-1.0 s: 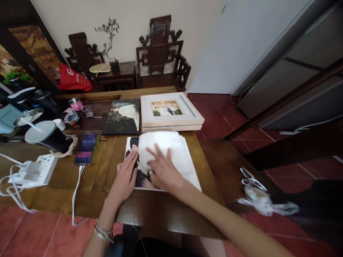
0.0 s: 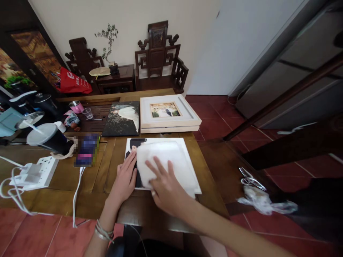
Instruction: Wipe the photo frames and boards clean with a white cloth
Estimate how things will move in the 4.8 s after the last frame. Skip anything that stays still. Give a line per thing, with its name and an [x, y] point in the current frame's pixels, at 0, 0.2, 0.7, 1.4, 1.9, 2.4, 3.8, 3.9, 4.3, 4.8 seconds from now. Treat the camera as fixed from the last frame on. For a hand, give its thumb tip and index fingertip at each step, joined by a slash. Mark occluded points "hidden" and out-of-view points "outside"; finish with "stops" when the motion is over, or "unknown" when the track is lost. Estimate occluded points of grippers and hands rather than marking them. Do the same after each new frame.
white cloth: [165, 166] [178, 190] [160, 162] [168, 157] [165, 149] [189, 173] [183, 151] [181, 147] [189, 174] [190, 166]
right hand: [154, 191]/[149, 187] [178, 225]/[169, 225] [147, 186]/[143, 180] [159, 167]/[156, 171] [157, 160]/[152, 162] [186, 200]/[181, 205] [176, 167]/[173, 170] [173, 159]/[171, 162] [185, 199]/[180, 204] [181, 184]/[178, 187]

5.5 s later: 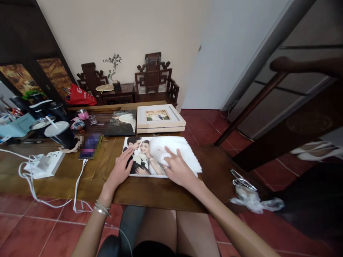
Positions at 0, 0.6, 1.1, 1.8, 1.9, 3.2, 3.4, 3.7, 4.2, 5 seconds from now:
white cloth: [174, 153] [169, 153] [169, 155] [168, 143] [168, 146] [174, 175] [172, 156] [168, 141] [173, 172] [161, 168]
right hand: [166, 167]/[163, 168] [161, 165]/[157, 165] [161, 169]/[157, 168] [159, 152]/[156, 152] [160, 157]/[157, 156] [170, 198]/[163, 200] [165, 169]/[161, 171] [157, 148]/[155, 148] [167, 194]/[160, 195] [151, 189]/[147, 185]

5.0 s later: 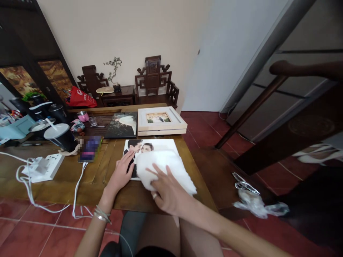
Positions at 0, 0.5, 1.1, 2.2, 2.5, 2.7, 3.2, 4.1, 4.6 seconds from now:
white cloth: [163, 171] [155, 151] [169, 157] [140, 144] [161, 145] [172, 145] [172, 171] [177, 179] [170, 146]
right hand: [154, 194]/[149, 190] [144, 161]/[141, 159] [158, 168]/[155, 168] [132, 148]/[130, 150] [154, 148]/[152, 152] [166, 148]/[164, 152] [169, 190]/[164, 194] [173, 207]/[168, 209] [162, 157]/[160, 158]

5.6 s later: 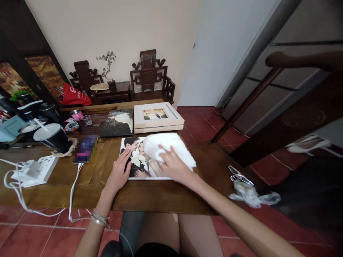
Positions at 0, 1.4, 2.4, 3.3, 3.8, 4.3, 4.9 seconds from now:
white cloth: [168, 150] [151, 155] [161, 151] [141, 144] [166, 142] [169, 179] [167, 145]
right hand: [160, 162]/[157, 165] [143, 167]/[141, 167] [146, 163]/[144, 162] [133, 150]/[131, 151] [157, 146]/[155, 149] [169, 202]/[165, 207] [161, 156]/[159, 160]

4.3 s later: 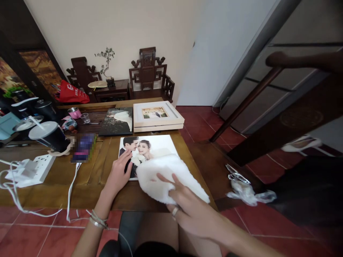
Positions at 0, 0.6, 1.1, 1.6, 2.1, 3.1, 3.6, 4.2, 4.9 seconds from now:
white cloth: [170, 179] [167, 145] [170, 160] [164, 156] [158, 147] [151, 144] [162, 180] [146, 160] [140, 143]
left hand: [132, 163]/[134, 154] [132, 162]/[134, 154] [132, 163]/[135, 154] [131, 162]/[135, 154] [131, 163]/[134, 154] [130, 162]/[133, 152] [130, 162]/[133, 151] [123, 159]/[124, 145] [131, 163]/[136, 154]
right hand: [170, 202]/[166, 207] [161, 156]/[159, 159] [166, 176]/[162, 181] [157, 172]/[153, 174] [148, 159]/[146, 159] [140, 153]/[138, 152] [154, 207]/[150, 204] [138, 185]/[134, 183] [131, 150]/[129, 150]

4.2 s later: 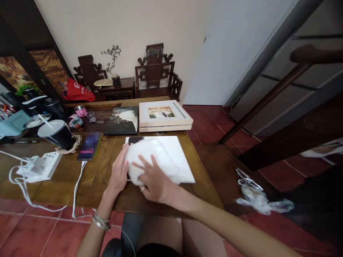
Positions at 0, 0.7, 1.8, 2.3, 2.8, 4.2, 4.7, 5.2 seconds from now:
white cloth: [151, 161] [145, 144] [176, 159] [179, 159] [176, 148] [169, 184] [154, 154] [174, 154]
left hand: [128, 160]/[130, 145] [136, 163]/[141, 155] stops
right hand: [143, 187]/[139, 184] [137, 150]/[134, 151] [169, 174]/[167, 178] [173, 176]/[170, 180] [169, 157]/[168, 162] [161, 212]/[157, 215] [148, 175]/[145, 175] [167, 167]/[165, 173]

